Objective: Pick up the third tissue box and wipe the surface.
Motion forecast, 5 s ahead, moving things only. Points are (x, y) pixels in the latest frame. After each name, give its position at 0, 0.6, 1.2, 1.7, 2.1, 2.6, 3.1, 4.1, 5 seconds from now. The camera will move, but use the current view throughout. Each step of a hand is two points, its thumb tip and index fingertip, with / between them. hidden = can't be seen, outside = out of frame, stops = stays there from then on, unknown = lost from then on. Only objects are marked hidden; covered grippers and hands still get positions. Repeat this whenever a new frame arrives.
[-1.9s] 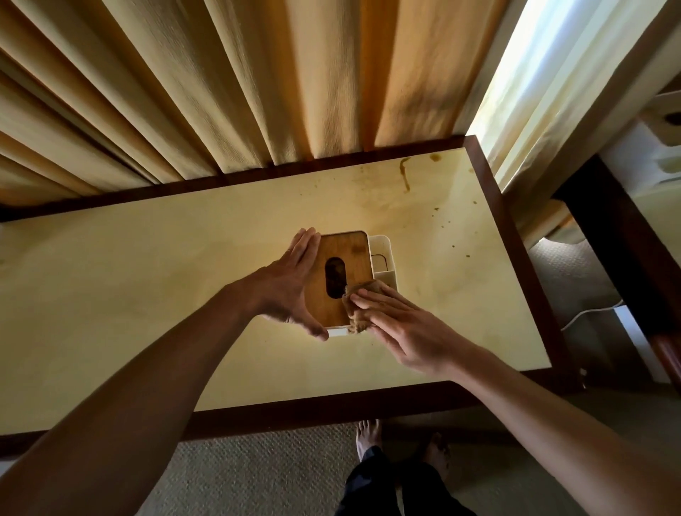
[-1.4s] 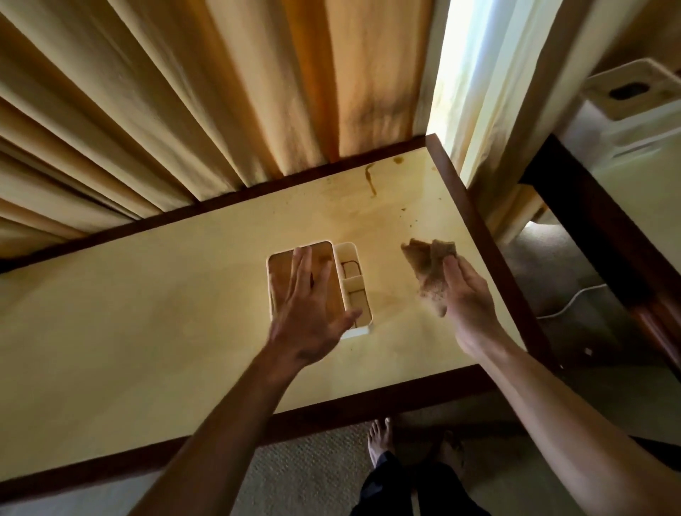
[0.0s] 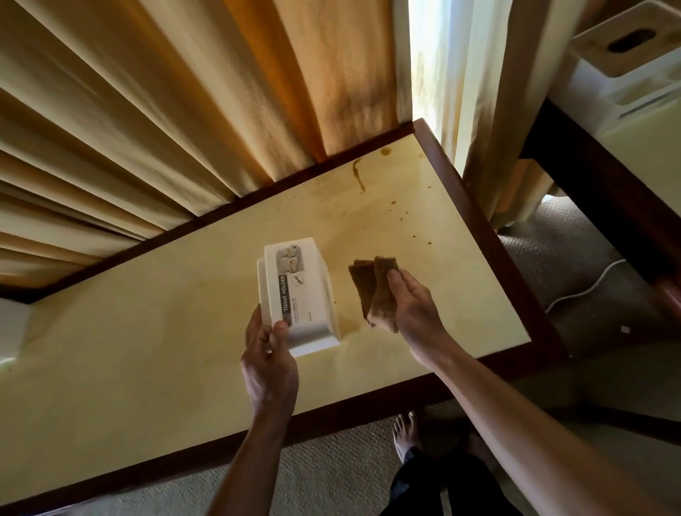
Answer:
white tissue box with wooden lid: (298, 298) (295, 304) (296, 309) (293, 317) (295, 308) (299, 310) (294, 316) (296, 309) (296, 308)
folded brown rag: (375, 291) (343, 330) (327, 301) (307, 262) (322, 322) (325, 300) (307, 264) (329, 308) (323, 314)
left hand: (279, 317)/(277, 300) (282, 254)/(265, 240) (293, 252)/(289, 235) (287, 250)/(285, 230) stops
right hand: (391, 271)/(371, 273) (353, 317)/(331, 311) (317, 273)/(318, 272) (304, 266)/(307, 237) (317, 308)/(321, 283) (313, 266)/(314, 269) (305, 275)/(303, 251) (313, 277)/(310, 280) (314, 306)/(312, 279)

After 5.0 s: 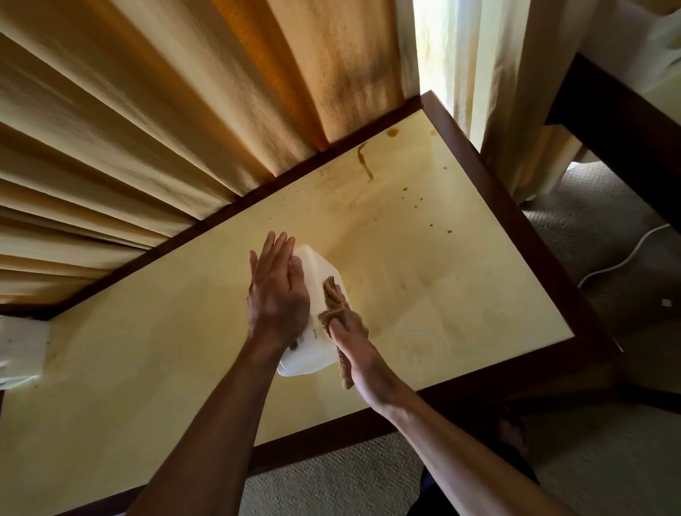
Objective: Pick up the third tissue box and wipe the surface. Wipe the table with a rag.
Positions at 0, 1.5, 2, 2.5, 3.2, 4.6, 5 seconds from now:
folded brown rag: (337, 325) (421, 302) (409, 241) (395, 192) (410, 114) (319, 180) (319, 190)
left hand: (289, 256)/(289, 234) (395, 276)/(400, 269) (391, 230)/(381, 219) (368, 169)/(367, 165) (391, 141)/(393, 136) (284, 227)/(261, 211) (285, 227)/(261, 212)
right hand: (326, 318)/(323, 285) (416, 255)/(391, 266) (415, 256)/(426, 235) (426, 183)/(419, 171) (445, 121)/(438, 118) (302, 188)/(307, 163) (305, 200)/(305, 179)

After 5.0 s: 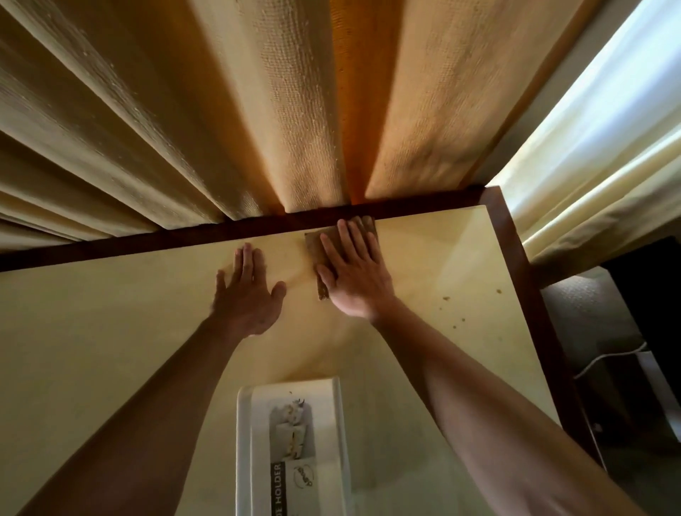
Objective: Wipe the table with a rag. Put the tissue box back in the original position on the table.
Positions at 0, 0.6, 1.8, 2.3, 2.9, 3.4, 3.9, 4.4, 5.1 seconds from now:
folded brown rag: (340, 255) (482, 322) (397, 324) (394, 307) (455, 382) (462, 431) (445, 459) (451, 476) (459, 486)
left hand: (281, 282)/(255, 249) (282, 281)/(256, 252) (382, 343)/(373, 332) (396, 357)/(404, 339) (440, 421)/(443, 403) outside/(472, 509) outside outside outside
right hand: (320, 265)/(326, 233) (462, 332)/(467, 290) (433, 369)/(425, 357) (436, 361)/(427, 344) (532, 429)/(520, 411) (556, 494)/(557, 487) outside outside (269, 448)/(273, 357)

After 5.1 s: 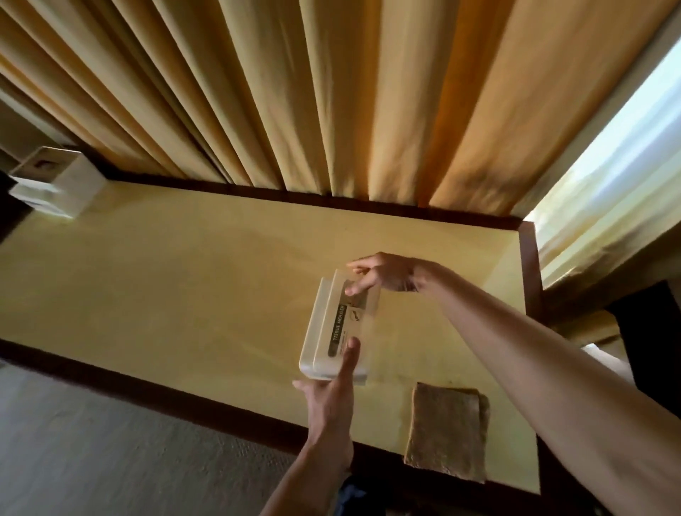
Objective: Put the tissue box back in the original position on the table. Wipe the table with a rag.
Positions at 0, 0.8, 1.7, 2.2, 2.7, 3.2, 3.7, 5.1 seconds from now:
white tissue box with wooden lid: (338, 326) (375, 302) (496, 242) (496, 234) stops
folded brown rag: (447, 431) (447, 431) (447, 431) (447, 431) (447, 431) (447, 431) (447, 431) (393, 376)
left hand: (356, 338)/(310, 374) (392, 329)/(364, 307) (480, 280)/(452, 229) (476, 271)/(457, 219) (477, 272)/(457, 222) (443, 273)/(429, 234) (312, 345)/(305, 317) (281, 368)/(278, 334)
right hand: (341, 294)/(346, 266) (401, 289)/(387, 276) (506, 276)/(541, 237) (508, 265)/(529, 248) (507, 270)/(526, 251) (512, 302)/(550, 274) (444, 404)/(455, 376) (352, 388)/(376, 357)

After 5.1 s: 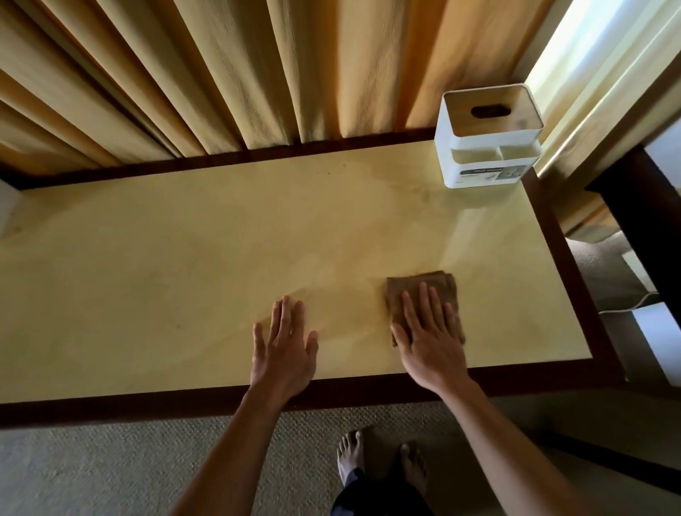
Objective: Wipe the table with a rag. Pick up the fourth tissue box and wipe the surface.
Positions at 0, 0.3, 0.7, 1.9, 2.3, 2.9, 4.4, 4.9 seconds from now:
folded brown rag: (422, 305) (408, 308) (405, 308) (253, 358) (55, 434) outside (100, 324) (81, 319)
left hand: (312, 330)/(296, 299) (319, 326)/(301, 292) (376, 369)/(376, 349) (176, 389)/(172, 387) outside outside (36, 384)/(35, 373) outside
right hand: (396, 323)/(407, 288) (381, 323)/(394, 288) (443, 369)/(429, 341) (287, 368)/(264, 349) (57, 429)/(33, 427) outside (104, 382)/(86, 358) outside

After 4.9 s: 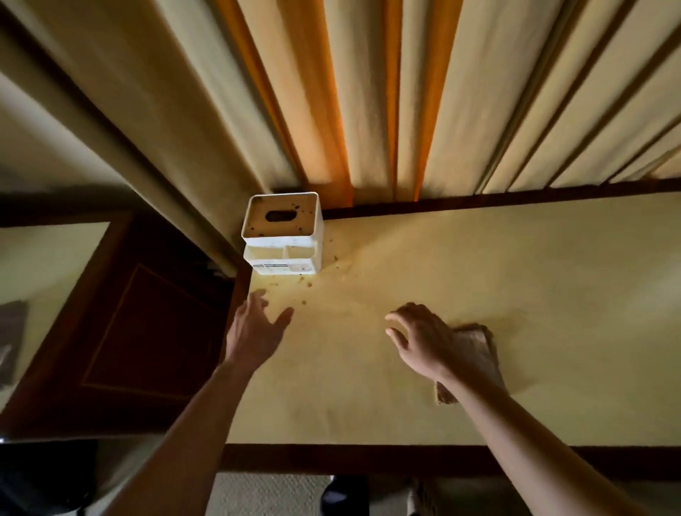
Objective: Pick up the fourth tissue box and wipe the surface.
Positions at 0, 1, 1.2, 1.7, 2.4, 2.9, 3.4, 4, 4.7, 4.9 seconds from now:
folded brown rag: (470, 360) (470, 360) (470, 360) (470, 360) (470, 360) (470, 360) (458, 359) (400, 350) (397, 310) (396, 314)
white tissue box with wooden lid: (284, 234) (287, 233) (293, 244) (332, 320) (347, 339) (348, 342) stops
left hand: (290, 307)/(262, 290) (259, 265)/(258, 232) (264, 280)/(261, 246) (299, 369)/(293, 319) (318, 392)/(313, 340) (368, 369)/(358, 278) (367, 373)/(366, 281) (376, 371)/(368, 281) stops
right hand: (387, 324)/(385, 311) (312, 266)/(314, 234) (324, 282)/(322, 246) (372, 369)/(370, 319) (386, 393)/(386, 338) (446, 400)/(448, 355) (440, 393)/(433, 346) (412, 340)/(398, 329) (390, 292)/(385, 277) (397, 316)/(393, 292)

